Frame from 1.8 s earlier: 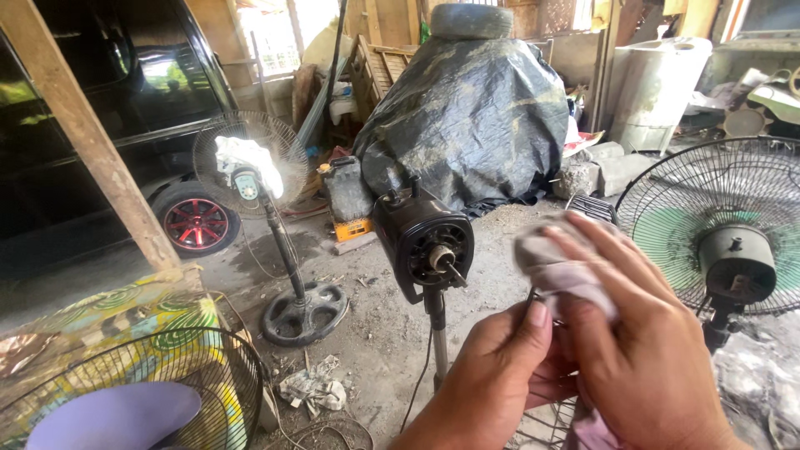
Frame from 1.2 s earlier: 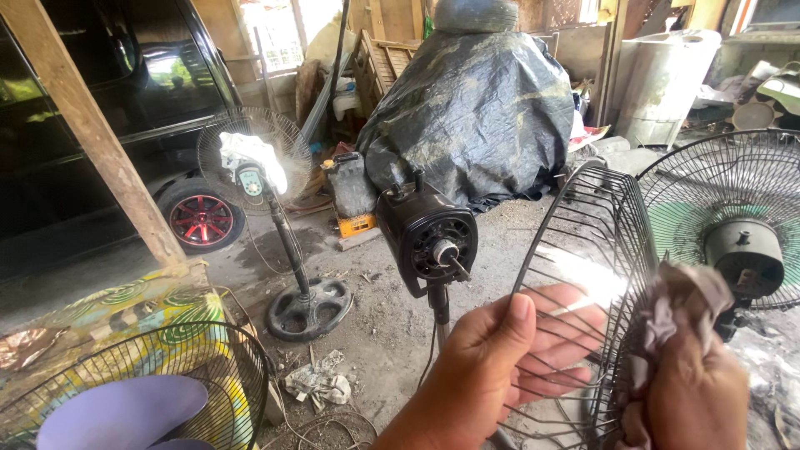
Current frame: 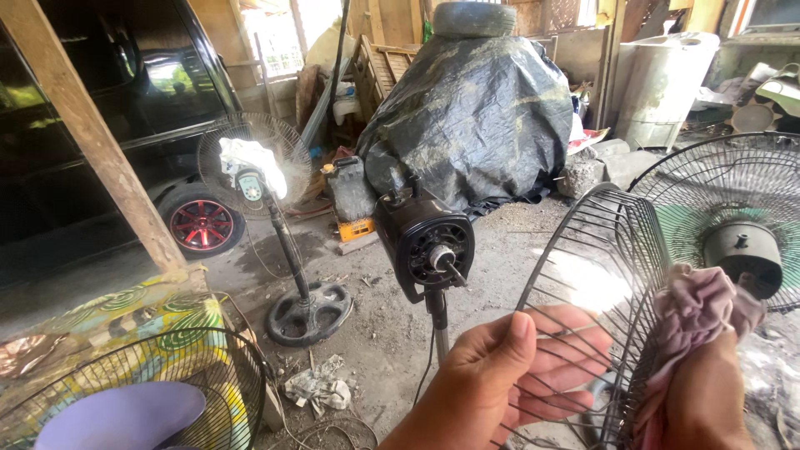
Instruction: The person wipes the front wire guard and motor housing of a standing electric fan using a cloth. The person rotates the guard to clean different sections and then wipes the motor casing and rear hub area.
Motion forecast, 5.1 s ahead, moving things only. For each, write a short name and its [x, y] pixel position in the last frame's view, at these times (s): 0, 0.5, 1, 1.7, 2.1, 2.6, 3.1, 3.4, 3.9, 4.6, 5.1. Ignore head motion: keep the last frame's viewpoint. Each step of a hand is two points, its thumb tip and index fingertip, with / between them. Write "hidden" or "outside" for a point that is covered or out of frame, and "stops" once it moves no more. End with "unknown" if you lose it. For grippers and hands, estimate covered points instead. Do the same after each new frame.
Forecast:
black wire fan guard: [606, 331] [627, 374] [609, 378] [625, 416] [624, 374] [636, 382] [615, 422] [663, 429] [647, 363] [586, 311] [615, 335]
pinkish-purple cloth: [694, 319] [658, 235] [656, 271] [585, 273] [635, 271] [664, 272] [611, 338] [634, 325] [709, 276] [658, 273] [562, 241]
left hand: [525, 313]/[582, 330] [568, 334]/[618, 358] [553, 332]/[603, 352] [587, 363]/[622, 381] [582, 390]/[616, 407] [549, 405]/[582, 432] [624, 439]/[629, 434] [630, 414]/[653, 426] [591, 350]/[644, 380] [500, 268]/[567, 281] [552, 297]/[601, 333]
right hand: [716, 317]/[671, 291] [686, 212]/[638, 230] [664, 284]/[646, 244] [599, 245]/[566, 215] [611, 222]/[583, 219] [611, 258]/[589, 260] [591, 261]/[579, 273] [607, 243]/[588, 242] [594, 247]/[593, 210] [658, 290]/[654, 247] [574, 273]/[555, 228]

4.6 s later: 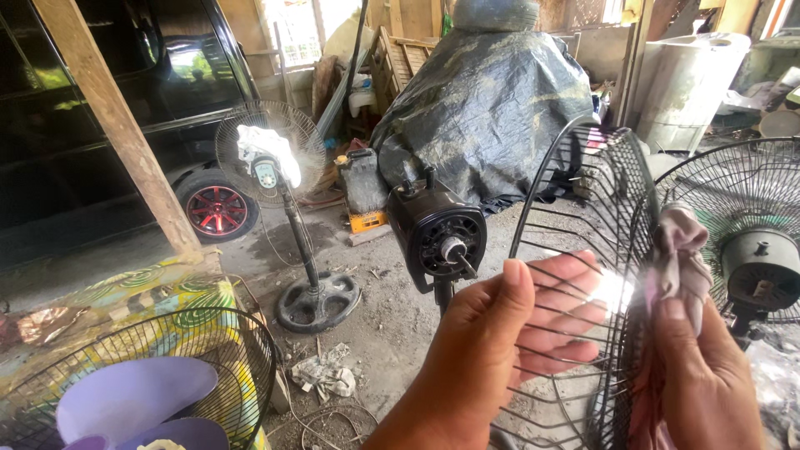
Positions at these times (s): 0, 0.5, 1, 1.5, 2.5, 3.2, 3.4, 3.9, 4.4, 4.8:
black wire fan guard: [600, 306] [628, 332] [599, 311] [620, 369] [656, 382] [611, 349] [601, 350] [588, 352] [588, 357] [582, 335]
pinkish-purple cloth: [675, 275] [579, 237] [672, 287] [621, 229] [680, 292] [716, 286] [664, 300] [606, 255] [641, 270] [719, 260]
left hand: [516, 260]/[581, 278] [566, 291]/[614, 331] [519, 273]/[581, 295] [559, 307]/[615, 343] [606, 436]/[619, 423] [534, 316]/[598, 330] [528, 294]/[591, 312] [523, 293]/[574, 304] [523, 303]/[575, 308] [496, 284]/[553, 288]
right hand: [674, 292]/[671, 249] [589, 268]/[573, 224] [678, 302]/[663, 262] [633, 216]/[626, 188] [643, 210]/[617, 221] [618, 213]/[596, 199] [628, 224]/[608, 201] [627, 292]/[619, 250] [671, 283]/[663, 249] [618, 226]/[628, 174]

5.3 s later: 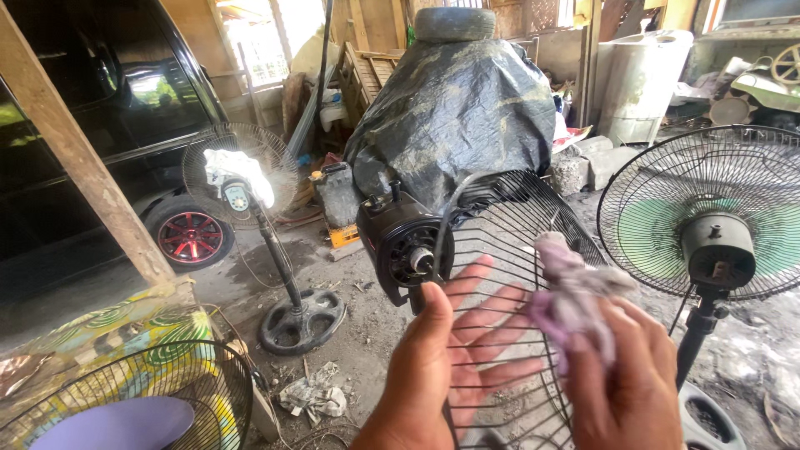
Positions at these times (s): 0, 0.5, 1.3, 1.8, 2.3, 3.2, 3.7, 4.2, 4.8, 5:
black wire fan guard: [531, 325] [541, 322] [549, 328] [545, 329] [550, 331] [568, 316] [588, 338] [599, 347] [586, 405] [577, 427]
pinkish-purple cloth: [572, 300] [622, 291] [644, 294] [602, 283] [555, 261] [535, 267] [667, 335] [707, 286] [608, 349] [605, 355]
left hand: [425, 277]/[485, 262] [417, 274]/[490, 267] [427, 291]/[503, 287] [427, 282]/[496, 277] [478, 298]/[535, 306] [489, 301]/[550, 331] [514, 329]/[572, 354] [466, 354]/[539, 377] [567, 389]/[593, 381] [583, 416]/[605, 374]
right hand: [580, 345]/[592, 310] [623, 309]/[616, 291] [642, 310]/[649, 287] [595, 311]/[588, 287] [573, 294]/[568, 255] [532, 307]/[521, 277] [623, 208]/[617, 207] [655, 210]/[641, 218] [524, 250]/[540, 272] [527, 260]/[555, 291]

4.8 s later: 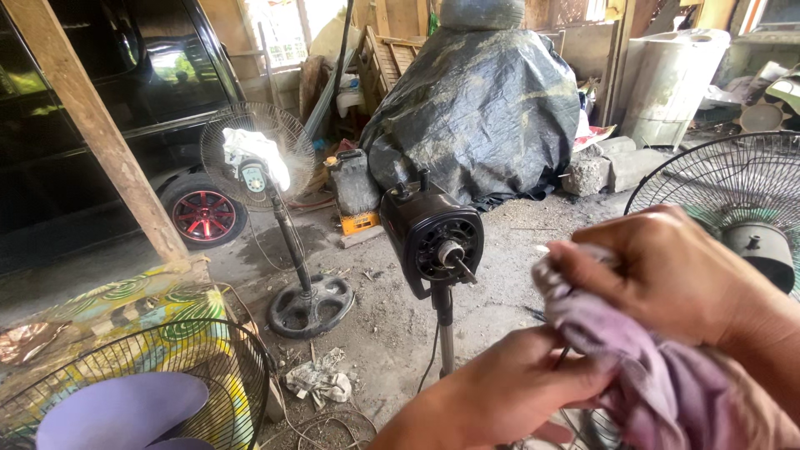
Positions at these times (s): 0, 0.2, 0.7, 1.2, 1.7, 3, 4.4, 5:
black wire fan guard: [612, 413] [603, 435] [605, 361] [565, 347] [571, 323] [605, 342] [574, 343] [566, 338]
pinkish-purple cloth: [638, 356] [635, 362] [715, 260] [554, 244] [636, 247] [700, 322] [680, 328] [665, 278]
left hand: [594, 395]/[619, 388] [610, 424]/[634, 383] [543, 320]/[601, 340] [491, 287]/[551, 294] [471, 276]/[543, 267] [497, 307]/[574, 315] [432, 324]/[521, 323] [443, 323]/[524, 334]
right hand: [554, 250]/[567, 273] [556, 259]/[583, 293] [665, 165]/[626, 186] [576, 279]/[559, 238] [649, 260]/[625, 230] [667, 175]/[644, 190] [666, 188]/[631, 207] [686, 275]/[662, 257]

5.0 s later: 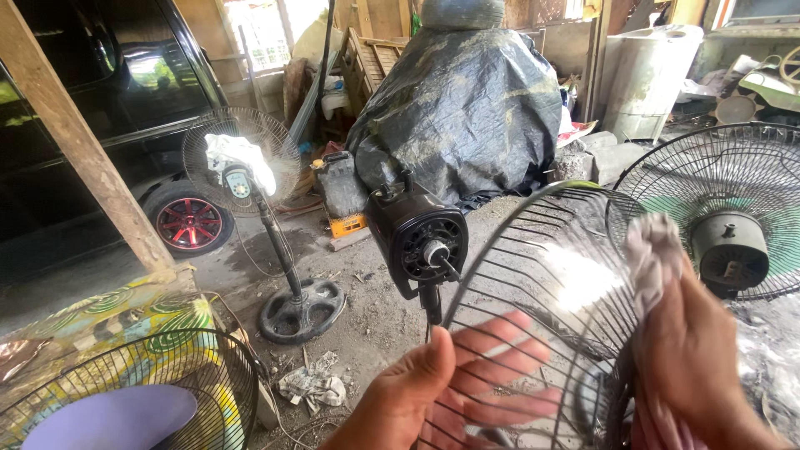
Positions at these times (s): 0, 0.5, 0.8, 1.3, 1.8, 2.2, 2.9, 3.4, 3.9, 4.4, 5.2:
black wire fan guard: [556, 331] [560, 321] [538, 310] [551, 302] [545, 309] [543, 315] [553, 303] [576, 304] [616, 328] [618, 330] [594, 336]
pinkish-purple cloth: [652, 269] [704, 316] [656, 308] [630, 292] [643, 297] [642, 333] [640, 284] [640, 317] [748, 401] outside [639, 337]
left hand: [434, 322]/[515, 330] [413, 317]/[495, 314] [403, 287]/[475, 274] [404, 278]/[472, 261] [406, 278]/[480, 261] [405, 276]/[479, 260] [420, 275]/[499, 255] [479, 236]/[541, 223] [522, 207]/[568, 202] [539, 227]/[577, 231] [571, 238]/[609, 258]
right hand: [673, 265]/[649, 248] [696, 232]/[693, 225] [665, 301]/[656, 303] [617, 317]/[620, 283] [617, 310]/[620, 297] [631, 339]/[641, 319] [637, 317]/[639, 283] [648, 332]/[651, 331] [713, 282]/[702, 281] [747, 199]/[742, 200] [652, 407]/[668, 306]

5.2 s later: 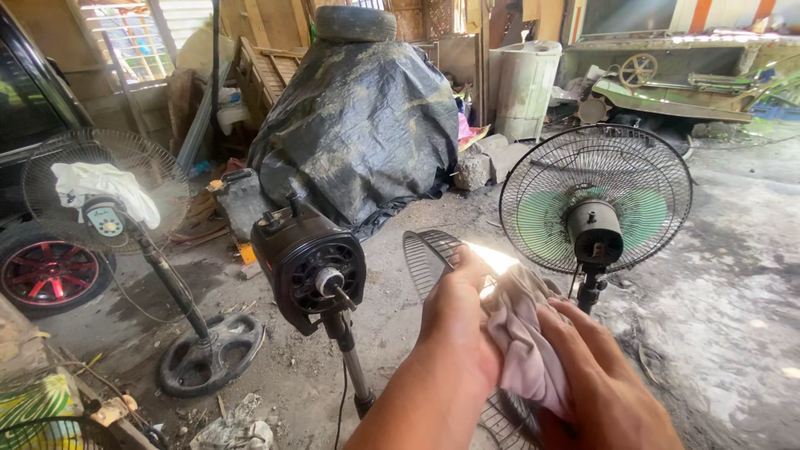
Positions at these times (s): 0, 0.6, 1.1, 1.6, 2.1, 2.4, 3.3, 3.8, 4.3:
black wire fan guard: [494, 344] [554, 376] [584, 380] [548, 388] [536, 380] [541, 365] [527, 376] [488, 394] [443, 391]
pinkish-purple cloth: [531, 337] [687, 309] [695, 286] [644, 192] [443, 207] [460, 271] [465, 272] [501, 227] [532, 226]
left hand: [462, 252]/[498, 265] [428, 253]/[423, 234] [408, 297]/[426, 266] [403, 312]/[413, 274] [394, 294]/[399, 273] [407, 303]/[416, 265] [397, 313]/[413, 309] [342, 335]/[357, 271] [282, 392]/[298, 320]
right hand: [549, 401]/[550, 305] [628, 338]/[635, 298] [638, 222]/[660, 172] [589, 140]/[613, 79] [423, 293]/[407, 207] [398, 286]/[380, 240] [402, 282]/[384, 230] [475, 208]/[480, 152] [488, 172]/[483, 145]

